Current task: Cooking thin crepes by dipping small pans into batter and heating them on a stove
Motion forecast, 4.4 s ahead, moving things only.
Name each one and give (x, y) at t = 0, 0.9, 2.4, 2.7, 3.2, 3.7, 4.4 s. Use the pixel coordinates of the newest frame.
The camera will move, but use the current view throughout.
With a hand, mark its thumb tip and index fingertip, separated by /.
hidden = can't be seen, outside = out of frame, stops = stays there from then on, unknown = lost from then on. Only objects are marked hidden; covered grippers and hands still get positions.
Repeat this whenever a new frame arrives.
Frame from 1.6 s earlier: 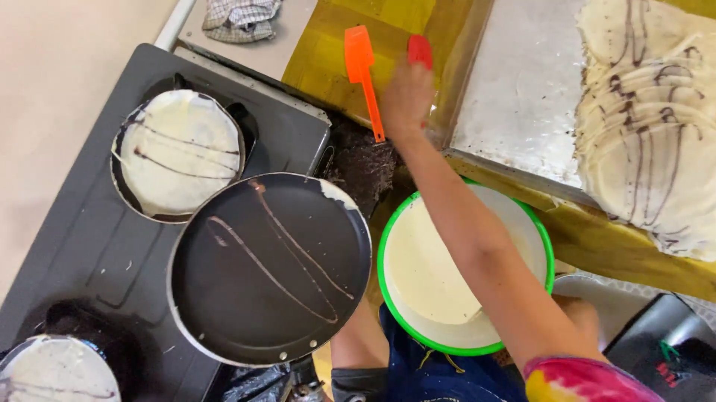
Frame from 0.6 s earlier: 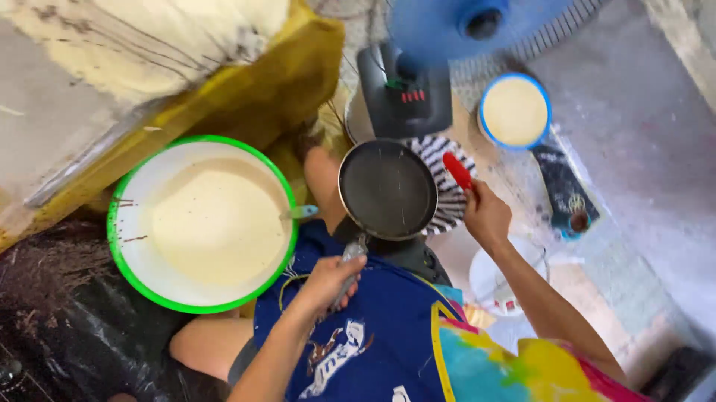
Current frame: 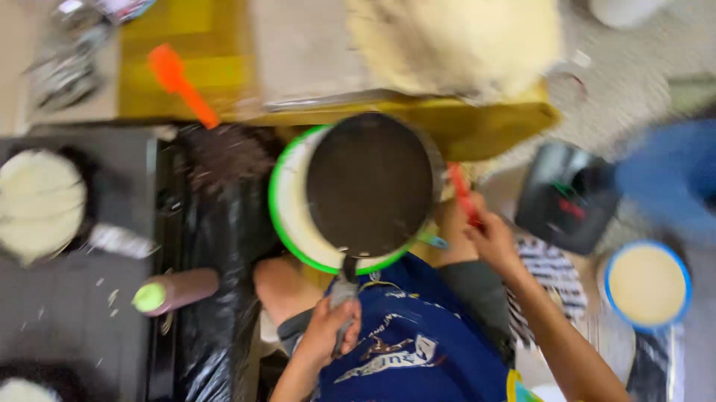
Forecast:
small black frying pan with wrapped handle: (371, 186) (237, 248) (271, 224) (275, 207) (336, 249) (355, 222) (314, 242)
red silicone spatula: (464, 195) (192, 86) stops
ladle with green handle: (430, 238) (400, 231) (295, 245) (323, 261) (378, 218) (387, 206) (392, 185)
left hand: (351, 304)/(353, 314) (288, 317)/(293, 335) (318, 286)/(333, 296) (327, 271)/(337, 284) (331, 273)/(326, 294) (355, 295)/(357, 308) (322, 305)/(317, 317)
right hand: (469, 232)/(472, 224) (419, 229)/(411, 215) (386, 229)/(365, 220) (418, 251)/(391, 243) (431, 230)/(423, 209) (463, 217)/(439, 200) (446, 204)/(445, 181)

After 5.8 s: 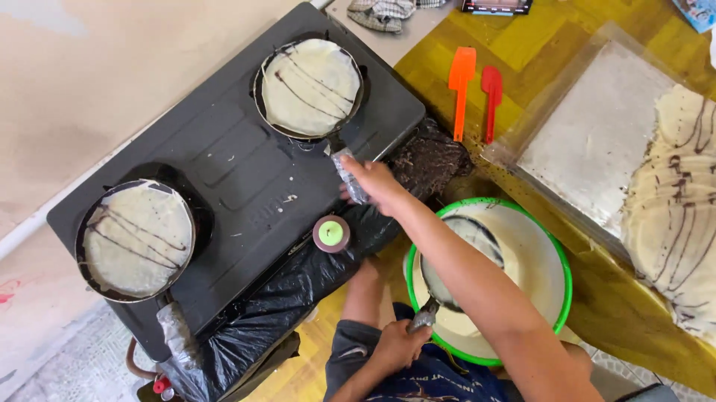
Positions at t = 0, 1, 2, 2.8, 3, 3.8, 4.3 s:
small black frying pan with wrapped handle: (461, 262) (309, 111) stops
small black frying pan with wrapped handle: (310, 88) (686, 157) outside (232, 255) (252, 267) (511, 315) (221, 255)
chocolate sauce squeeze bottle with green cap: (331, 233) (331, 233) (331, 233) (345, 247) (358, 250) (575, 350) (384, 252)
thin crepe with chocolate stripes: (310, 86) (698, 156) outside (692, 169) stops
left hand: (427, 331)/(418, 347) (325, 227)/(368, 245) (445, 358)/(422, 362) (292, 370)/(296, 369) (299, 379)/(301, 385) (460, 378)/(444, 388) (293, 381)/(285, 379)
right hand: (343, 159)/(345, 177) (662, 260)/(644, 261) outside (332, 280)/(355, 221) (344, 257)/(365, 221) (564, 368)/(595, 333) (370, 272)/(384, 230)

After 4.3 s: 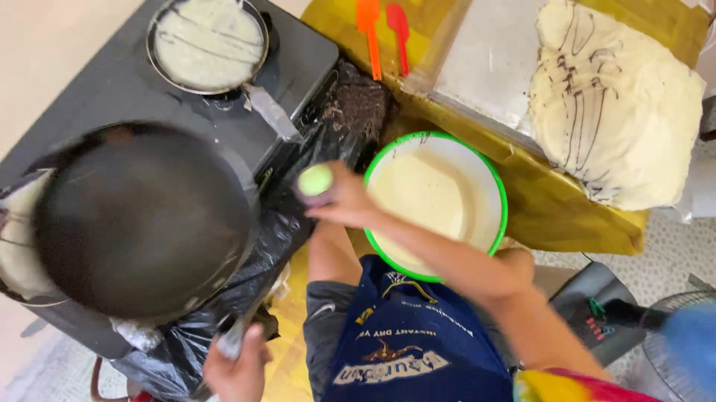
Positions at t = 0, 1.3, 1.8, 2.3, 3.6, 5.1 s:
small black frying pan with wrapped handle: (145, 221) (411, 203) (395, 180) (414, 170) (477, 227) (410, 207)
ladle with green handle: hidden (480, 240) (480, 196) (482, 231) (515, 220) (489, 297)
chocolate sauce squeeze bottle with green cap: (318, 185) (268, 212) stops
left hand: (255, 333)/(247, 334) (372, 251)/(360, 262) (363, 234)/(359, 255) (399, 257)/(399, 270) (413, 289)/(403, 303) (349, 262)/(349, 255)
right hand: (312, 215)/(318, 171) (533, 280)/(535, 261) (530, 247)/(527, 220) (548, 286)/(537, 257) (561, 282)/(565, 256) (292, 294)/(284, 283)

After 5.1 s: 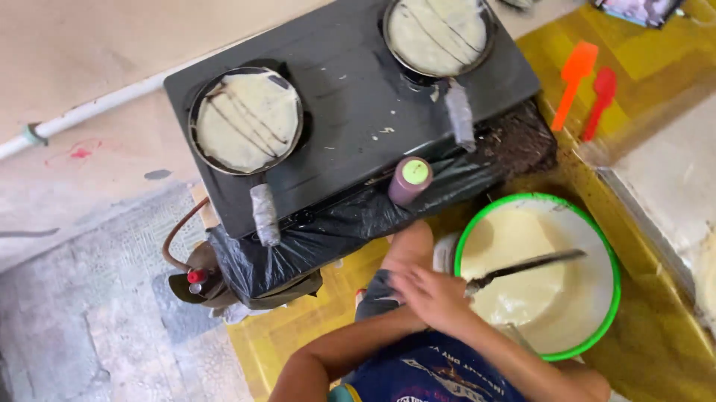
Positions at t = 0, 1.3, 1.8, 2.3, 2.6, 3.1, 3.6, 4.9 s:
small black frying pan with wrapped handle: (526, 266) (222, 150) stops
small black frying pan with wrapped handle: (247, 121) (618, 223) outside outside (480, 148) (327, 191) (514, 287) (358, 163)
chocolate sauce squeeze bottle with green cap: (411, 180) (411, 180) (411, 180) (411, 180) (411, 180) (424, 200) (571, 326) hidden
thin crepe with chocolate stripes: (247, 121) (616, 222) (712, 217) outside stops
left hand: (430, 281)/(433, 275) (261, 208)/(271, 206) unknown
right hand: (396, 285)/(389, 270) (643, 342)/(617, 329) outside outside (536, 282)/(488, 282) (399, 213)/(427, 185) (559, 346)/(578, 306) (409, 225)/(429, 193)

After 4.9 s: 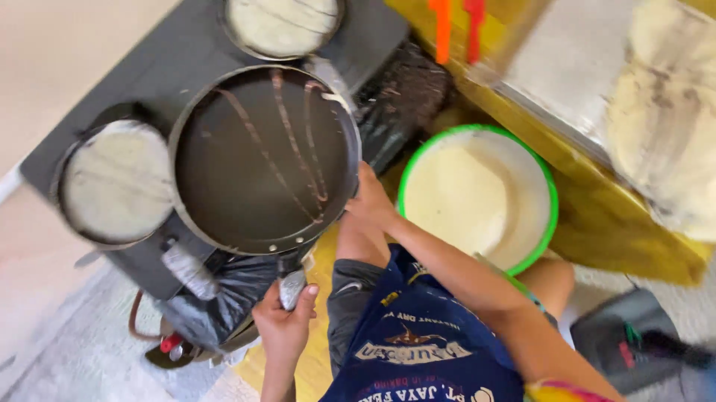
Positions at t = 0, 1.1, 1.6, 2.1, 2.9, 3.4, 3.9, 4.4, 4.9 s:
small black frying pan with wrapped handle: (265, 160) (476, 211) (469, 190) (504, 184) (536, 236) (556, 257) (548, 256) (495, 236) (503, 228)
ladle with green handle: (509, 280) (551, 267) (571, 224) (569, 268) (609, 264) (646, 271) (652, 284) (566, 285) (511, 284)
left hand: (315, 291)/(306, 286) (428, 253)/(407, 253) (424, 238)/(412, 258) (460, 261)/(452, 271) (461, 286)/(441, 289) (466, 307)/(453, 310) (456, 305)/(447, 308) (431, 287)/(405, 279) (420, 255)/(414, 261)
right hand: (346, 200)/(354, 162) (594, 320)/(602, 299) (611, 284)/(613, 254) (617, 325)/(614, 296) (640, 333)/(647, 308) (676, 344)/(680, 315) (678, 354)/(697, 332) (582, 325)/(591, 310) (521, 308)/(515, 297)

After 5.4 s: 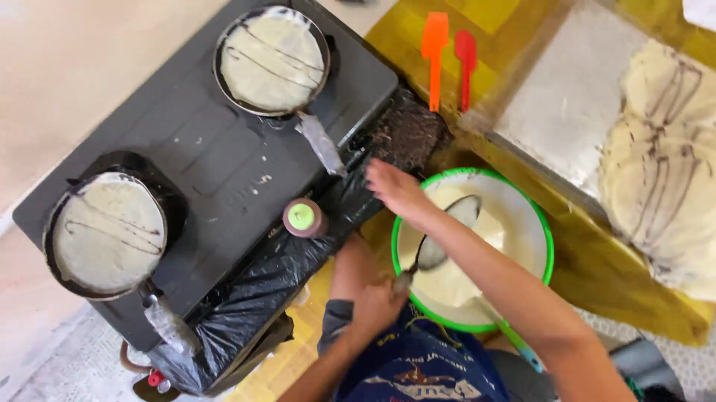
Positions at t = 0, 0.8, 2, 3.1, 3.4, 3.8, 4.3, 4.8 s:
small black frying pan with wrapped handle: (272, 61) (482, 91) (692, 87) (355, 157) (369, 161) (390, 154) (247, 155) (323, 232)
small black frying pan with wrapped handle: (447, 232) (275, 62) (279, 74) stops
chocolate sauce squeeze bottle with green cap: (304, 219) (304, 219) (304, 219) (304, 219) (304, 219) (304, 219) (363, 238) (429, 259)
thin crepe with chocolate stripes: (272, 61) (480, 92) (644, 130) (650, 100) stops
left hand: (403, 293)/(390, 291) (308, 126)/(318, 140) (389, 286)/(393, 309) (370, 272)/(374, 261) (353, 277)/(382, 273) (396, 272)/(396, 260) (311, 295)/(313, 286) (328, 336)/(326, 352)
right hand: (376, 176)/(367, 166) (525, 188)/(524, 212) (713, 167)/outside (589, 160)/(600, 148) (612, 143)/(624, 136) (616, 148)/(616, 147) (355, 255)/(359, 191) (406, 268)/(424, 224)

